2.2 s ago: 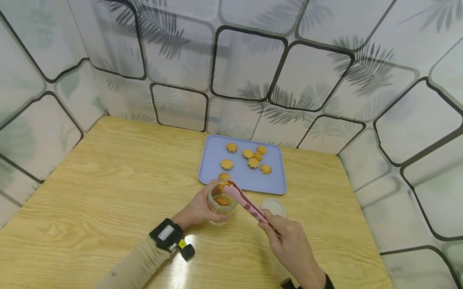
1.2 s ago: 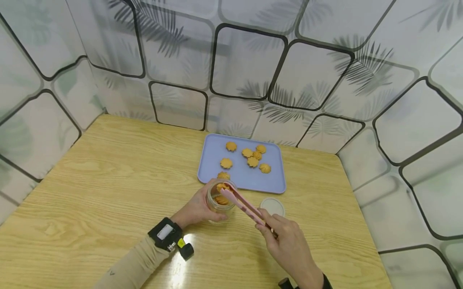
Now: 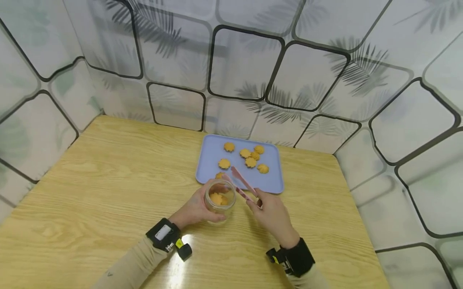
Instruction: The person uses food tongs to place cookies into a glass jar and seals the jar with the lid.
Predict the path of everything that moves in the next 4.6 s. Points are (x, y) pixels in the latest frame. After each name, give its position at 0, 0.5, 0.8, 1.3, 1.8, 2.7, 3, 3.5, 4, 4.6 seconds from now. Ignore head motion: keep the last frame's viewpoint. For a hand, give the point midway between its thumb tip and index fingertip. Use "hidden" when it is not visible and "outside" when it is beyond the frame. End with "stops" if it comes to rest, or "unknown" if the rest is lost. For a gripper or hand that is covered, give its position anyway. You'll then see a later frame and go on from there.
pink food tongs: (243, 185) (237, 184) (235, 182) (235, 184) (241, 186) (250, 186) (250, 197) (246, 207) (245, 210) (272, 182)
flower-shaped cookie: (221, 176) (221, 176) (220, 175) (221, 174) (226, 174) (230, 169) (228, 177) (222, 190) (220, 200) (220, 200)
right hand: (251, 195) (242, 195) (240, 193) (243, 195) (251, 198) (260, 199) (263, 211) (258, 220) (256, 223) (280, 194)

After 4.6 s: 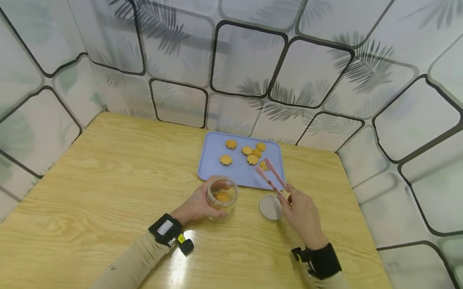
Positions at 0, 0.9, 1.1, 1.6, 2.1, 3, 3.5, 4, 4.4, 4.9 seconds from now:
pink food tongs: (273, 179) (273, 174) (274, 175) (278, 175) (271, 175) (271, 176) (274, 176) (259, 185) (255, 183) (253, 182)
flower-shaped cookie: (265, 165) (266, 165) (266, 165) (259, 164) (260, 164) (256, 168) (249, 175) (246, 176) stops
right hand: (282, 191) (282, 182) (282, 181) (283, 184) (277, 186) (278, 188) (281, 185) (267, 196) (264, 192) (264, 194)

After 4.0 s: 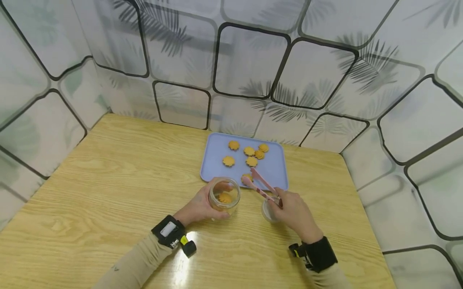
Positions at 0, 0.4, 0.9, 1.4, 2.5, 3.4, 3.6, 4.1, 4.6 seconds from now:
pink food tongs: (261, 186) (257, 185) (256, 184) (259, 182) (247, 202) (247, 202) (247, 201) (247, 201) (250, 196)
flower-shaped cookie: (248, 177) (245, 177) (245, 176) (245, 172) (224, 187) (224, 187) (224, 187) (224, 187) (226, 198)
right hand: (270, 198) (267, 194) (266, 196) (269, 193) (260, 210) (259, 209) (259, 209) (258, 208) (260, 204)

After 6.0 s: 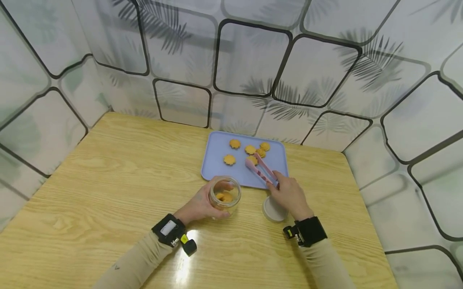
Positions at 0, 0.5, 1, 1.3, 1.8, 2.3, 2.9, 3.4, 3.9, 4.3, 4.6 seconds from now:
pink food tongs: (263, 171) (265, 172) (259, 180) (252, 192) (247, 200) (247, 200) (252, 168) (240, 166) (240, 166) (243, 168) (248, 173)
flower-shaped cookie: (252, 161) (253, 159) (241, 164) (231, 175) (225, 186) (226, 190) (230, 195) stops
right hand: (270, 178) (272, 181) (270, 192) (264, 201) (259, 207) (260, 207) (260, 175) (249, 171) (248, 172) (252, 175) (258, 181)

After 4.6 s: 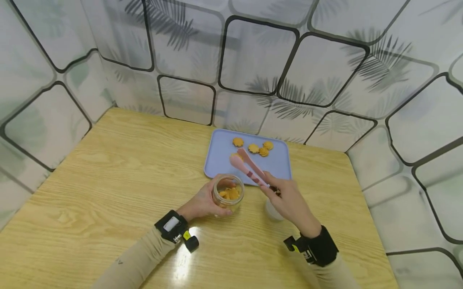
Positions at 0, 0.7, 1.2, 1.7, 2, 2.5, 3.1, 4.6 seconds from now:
pink food tongs: (252, 171) (250, 195) (248, 197) (248, 198) (248, 198) (252, 192) (276, 162) (271, 168)
flower-shaped cookie: (235, 158) (231, 182) (229, 185) (230, 185) (229, 186) (228, 196) stops
right hand: (262, 180) (263, 205) (261, 207) (261, 207) (260, 207) (264, 200) (283, 166) (279, 176)

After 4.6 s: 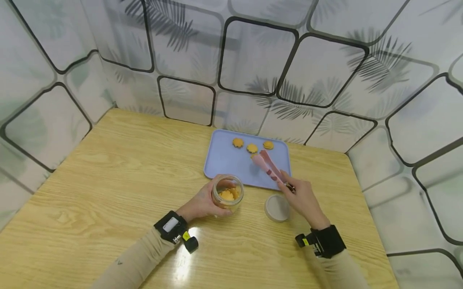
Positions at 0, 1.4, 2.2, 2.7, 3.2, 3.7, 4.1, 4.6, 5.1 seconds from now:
pink food tongs: (271, 169) (252, 198) (250, 197) (267, 162) (264, 156) (263, 158) (264, 158) (263, 162) (262, 179)
darker flower-shaped cookie: (256, 157) (227, 185) (224, 189) stops
flower-shaped cookie: (252, 149) (252, 149) (252, 149) (252, 149) (252, 149) (253, 148) (252, 148) (248, 148) (241, 163)
right hand: (278, 177) (263, 206) (262, 204) (273, 169) (270, 159) (269, 161) (270, 162) (271, 168) (274, 191)

